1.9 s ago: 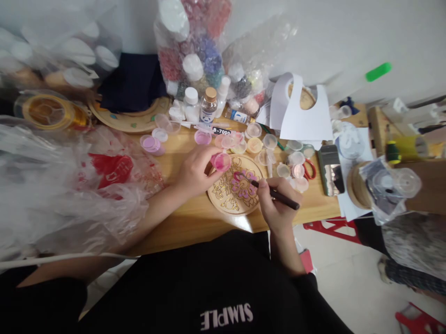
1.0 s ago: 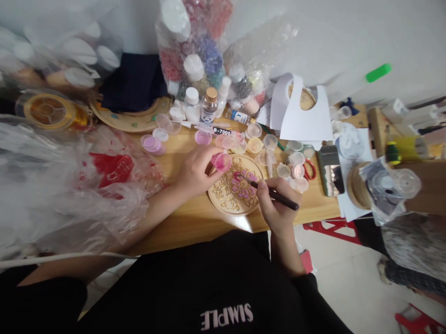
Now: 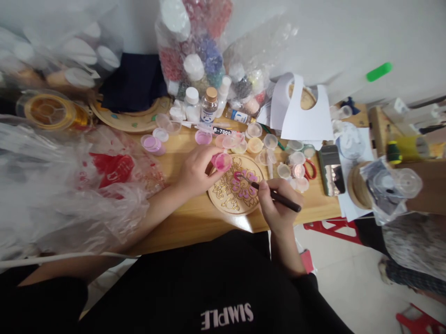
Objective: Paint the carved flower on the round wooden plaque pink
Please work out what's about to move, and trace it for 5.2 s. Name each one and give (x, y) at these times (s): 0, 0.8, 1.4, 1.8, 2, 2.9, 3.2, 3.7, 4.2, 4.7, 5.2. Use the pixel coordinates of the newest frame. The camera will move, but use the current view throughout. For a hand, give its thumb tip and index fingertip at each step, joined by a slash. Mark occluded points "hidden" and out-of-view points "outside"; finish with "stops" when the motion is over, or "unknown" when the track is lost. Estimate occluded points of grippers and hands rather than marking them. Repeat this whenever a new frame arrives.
dark-handled palette knife: (269, 192) (269, 194) (269, 195) (267, 195) (268, 196) (283, 194) (277, 197) (274, 195) stops
right hand: (262, 180)/(261, 195) (262, 183)/(261, 197) (261, 183)/(260, 198) (260, 184)/(259, 199) (262, 184)/(260, 199) (279, 180)/(273, 194) (273, 184)/(269, 199) (270, 183)/(266, 198) stops

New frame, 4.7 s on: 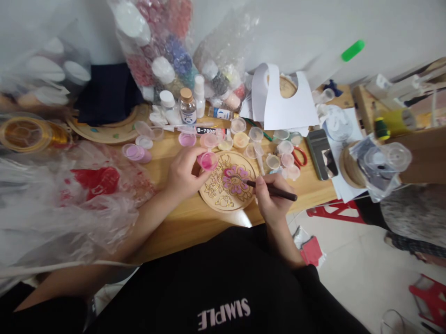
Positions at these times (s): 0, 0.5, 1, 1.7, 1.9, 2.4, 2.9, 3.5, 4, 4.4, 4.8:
dark-handled palette knife: (263, 187) (261, 186) (262, 188) (263, 189) (263, 189) (265, 189) (263, 188) (260, 187) (259, 181) (239, 177) (244, 168)
right hand: (257, 175)/(256, 189) (255, 175)/(256, 190) (256, 176)/(256, 191) (256, 176)/(256, 192) (257, 176)/(258, 193) (258, 177)/(257, 191) (256, 176)/(255, 191) (253, 174)/(253, 191) (259, 173)/(256, 181) (230, 172)/(232, 180) (238, 159)/(239, 170)

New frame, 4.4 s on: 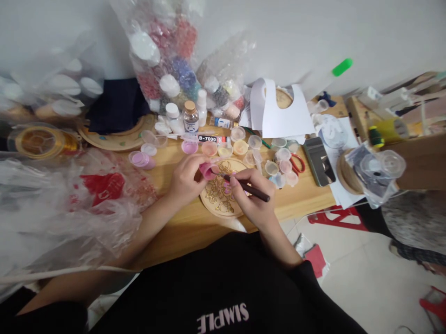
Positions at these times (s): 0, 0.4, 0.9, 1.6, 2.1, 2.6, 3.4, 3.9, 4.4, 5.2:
dark-handled palette knife: (238, 183) (243, 174) (249, 177) (242, 182) (242, 179) (248, 173) (251, 173) (270, 180) stops
right hand: (231, 178)/(232, 185) (238, 165)/(239, 176) (247, 167)/(248, 179) (232, 178)/(232, 186) (232, 171)/(235, 181) (244, 166)/(246, 175) (250, 165)/(254, 177) (270, 169)/(272, 182) (265, 171)/(266, 184) (268, 171)/(269, 184)

